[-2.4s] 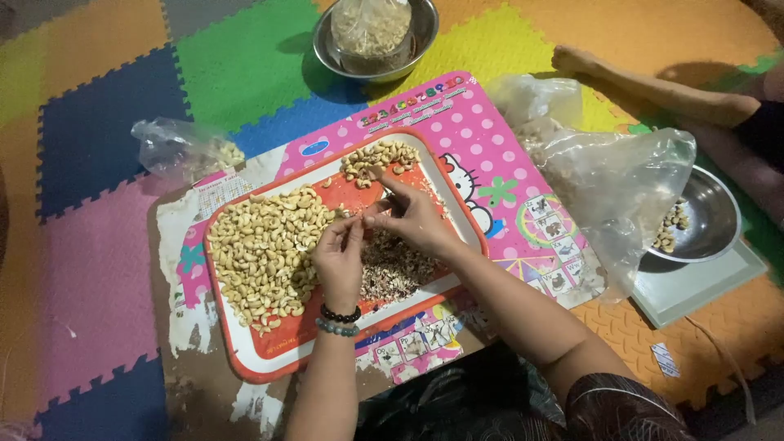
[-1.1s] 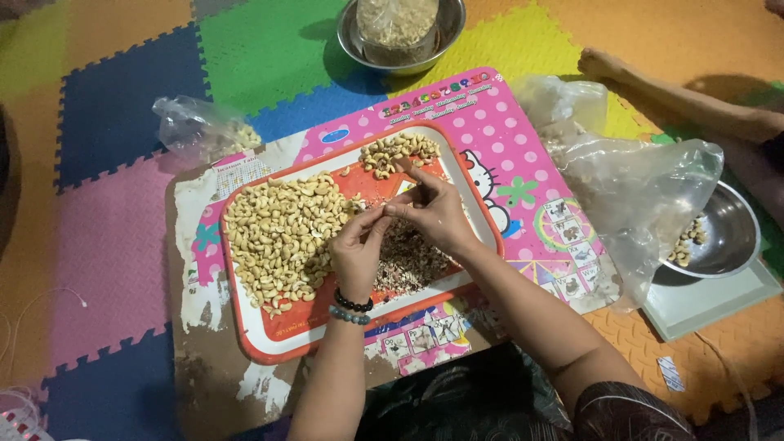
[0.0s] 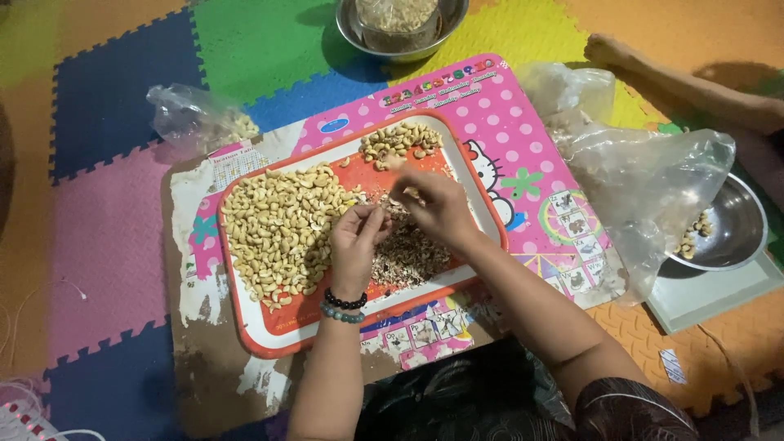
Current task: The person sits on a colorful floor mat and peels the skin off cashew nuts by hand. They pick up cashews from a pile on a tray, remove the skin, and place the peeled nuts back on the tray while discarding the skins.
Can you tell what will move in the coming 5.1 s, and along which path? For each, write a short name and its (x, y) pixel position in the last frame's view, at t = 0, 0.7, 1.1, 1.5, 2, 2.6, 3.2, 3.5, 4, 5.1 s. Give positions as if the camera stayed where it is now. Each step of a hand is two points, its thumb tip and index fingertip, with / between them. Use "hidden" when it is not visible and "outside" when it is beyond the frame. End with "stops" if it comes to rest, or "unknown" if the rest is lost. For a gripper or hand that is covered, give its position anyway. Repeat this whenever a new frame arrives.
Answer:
cashew nut: (379, 206) (368, 200) (373, 201) (375, 200) (375, 198) (376, 197) (369, 199) (367, 199) (372, 198) (352, 196)
left hand: (379, 208)/(382, 209) (365, 207)/(365, 201) (371, 205)/(370, 201) (373, 206)/(371, 199) (372, 206)/(372, 199) (374, 205)/(374, 200) (364, 203)/(365, 199) (362, 201)/(363, 196) (377, 207)/(369, 189) (349, 202)/(348, 194)
right hand: (391, 192)/(390, 188) (379, 206)/(370, 189) (379, 205)/(372, 192) (384, 202)/(375, 194) (383, 198)/(375, 189) (379, 204)/(374, 191) (380, 205)/(374, 190) (380, 203)/(376, 187) (378, 204)/(374, 196) (395, 187)/(389, 178)

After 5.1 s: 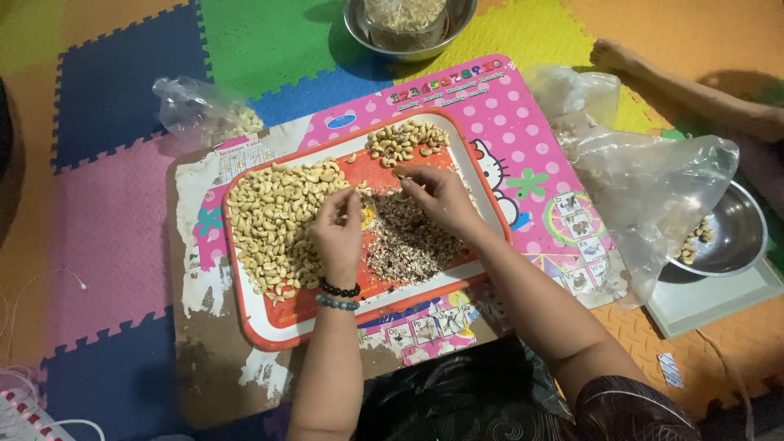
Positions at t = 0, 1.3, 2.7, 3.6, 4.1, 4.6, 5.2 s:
small peeling knife: hidden (472, 203) (413, 177) (386, 192) stops
left hand: (354, 196)/(353, 188) (338, 190)/(320, 178) (389, 202)/(386, 193) (377, 198)/(375, 191) stops
right hand: (400, 182)/(395, 173) (407, 197)/(392, 166) (386, 200)/(406, 148) (387, 196)/(378, 178) (386, 196)/(377, 182) (383, 199)/(376, 181) (384, 192)/(375, 177)

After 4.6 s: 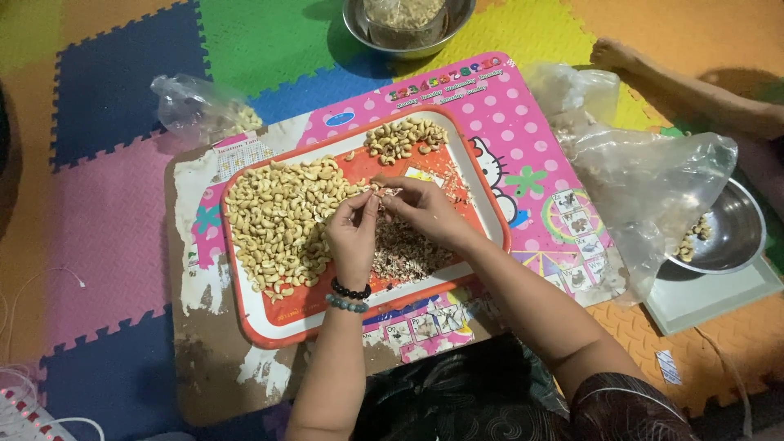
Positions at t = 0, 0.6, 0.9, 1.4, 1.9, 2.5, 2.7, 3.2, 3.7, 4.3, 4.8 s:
small peeling knife: (390, 192) (390, 192) (391, 191) (407, 174) (419, 158) (387, 188) hidden hidden hidden hidden hidden
right hand: (381, 199)/(374, 181) (382, 192)/(373, 177) (378, 202)/(373, 181) (394, 184)/(390, 159) (415, 163)/(415, 137) (383, 198)/(378, 180) (380, 201)/(374, 186) (383, 202)/(374, 194) (383, 202)/(376, 197) (381, 201)/(374, 194) (383, 200)/(376, 189)

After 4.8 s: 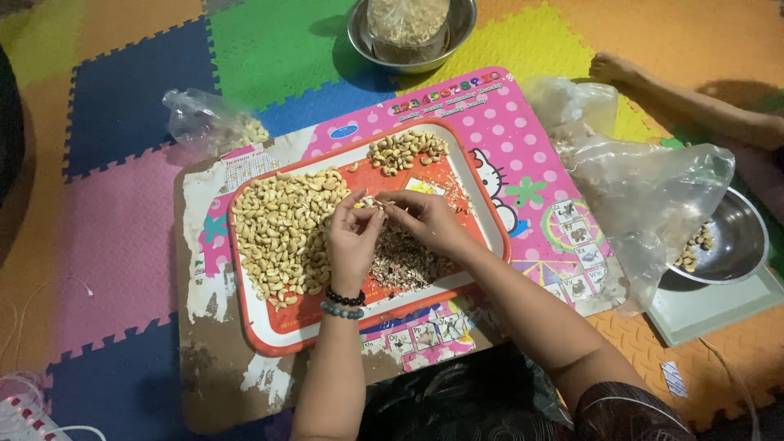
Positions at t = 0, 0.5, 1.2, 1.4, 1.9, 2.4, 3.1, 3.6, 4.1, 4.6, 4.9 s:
left hand: (382, 213)/(361, 190) (378, 212)/(361, 191) (373, 208)/(367, 201) (373, 206)/(367, 201) (375, 208)/(370, 201) (366, 204)/(367, 200) (373, 206)/(374, 207) (366, 206)/(366, 209) (350, 203)/(357, 194) (344, 184)/(353, 173) (377, 158)/(380, 151)
right hand: (386, 206)/(380, 195) (385, 211)/(380, 199) (383, 208)/(377, 194) (382, 210)/(377, 197) (383, 209)/(377, 199) (386, 206)/(381, 194) (381, 208)/(376, 203) (383, 207)/(377, 201) (436, 159)/(434, 143) (445, 150)/(443, 136) (443, 155)/(443, 141)

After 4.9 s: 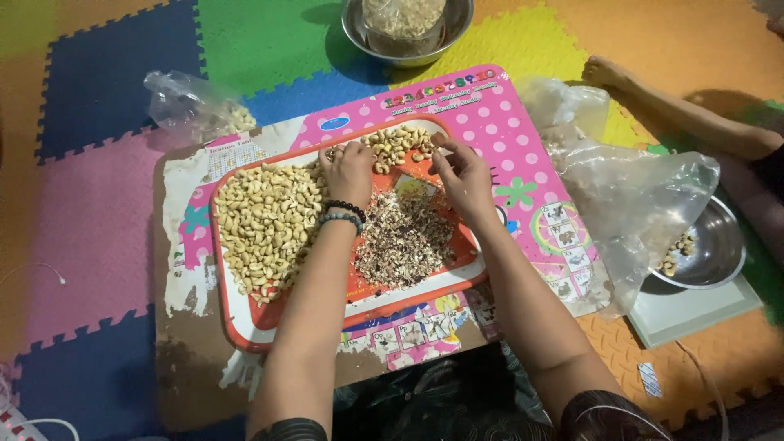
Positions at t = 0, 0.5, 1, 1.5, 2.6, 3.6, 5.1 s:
small peeling knife: (443, 152) (395, 187) (384, 202) hidden hidden hidden hidden
cashew nut: hidden (376, 191) (369, 207) stops
left hand: (368, 156)/(371, 149) (374, 196)/(370, 181) (370, 214)/(361, 200) (373, 218)/(369, 209) (367, 218)/(364, 210) (360, 211)/(365, 204) (362, 213)/(363, 205)
right hand: (435, 155)/(436, 140) (385, 199)/(382, 175) (374, 216)/(370, 194) (379, 216)/(370, 206) (378, 219)/(367, 204) (377, 210)/(369, 200) (374, 212)/(366, 196)

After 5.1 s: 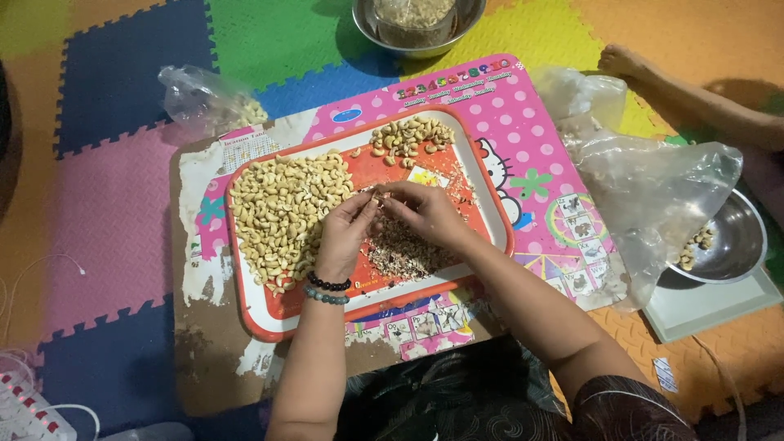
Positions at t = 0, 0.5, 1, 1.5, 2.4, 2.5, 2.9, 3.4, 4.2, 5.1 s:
small peeling knife: hidden hidden hidden hidden hidden hidden hidden hidden (377, 164) (386, 195)
cashew nut: (377, 196) (379, 197) (381, 199) (377, 199) (377, 198) (377, 197) (377, 199) (357, 197) hidden hidden
left hand: (374, 203)/(375, 195) (378, 205)/(379, 198) (377, 206)/(379, 199) (379, 207)/(373, 196) (374, 203)/(377, 197) (374, 203)/(375, 197) (379, 203)/(381, 201) (360, 200)/(355, 188) (367, 193)/(360, 181) (366, 193)/(368, 184)
right hand: (387, 202)/(378, 185) (392, 200)/(382, 190) (391, 209)/(382, 194) (386, 203)/(379, 186) (387, 208)/(380, 185) (386, 211)/(382, 185) (388, 204)/(379, 190) (402, 188)/(392, 171) (376, 189)/(366, 149) (380, 200)/(374, 185)

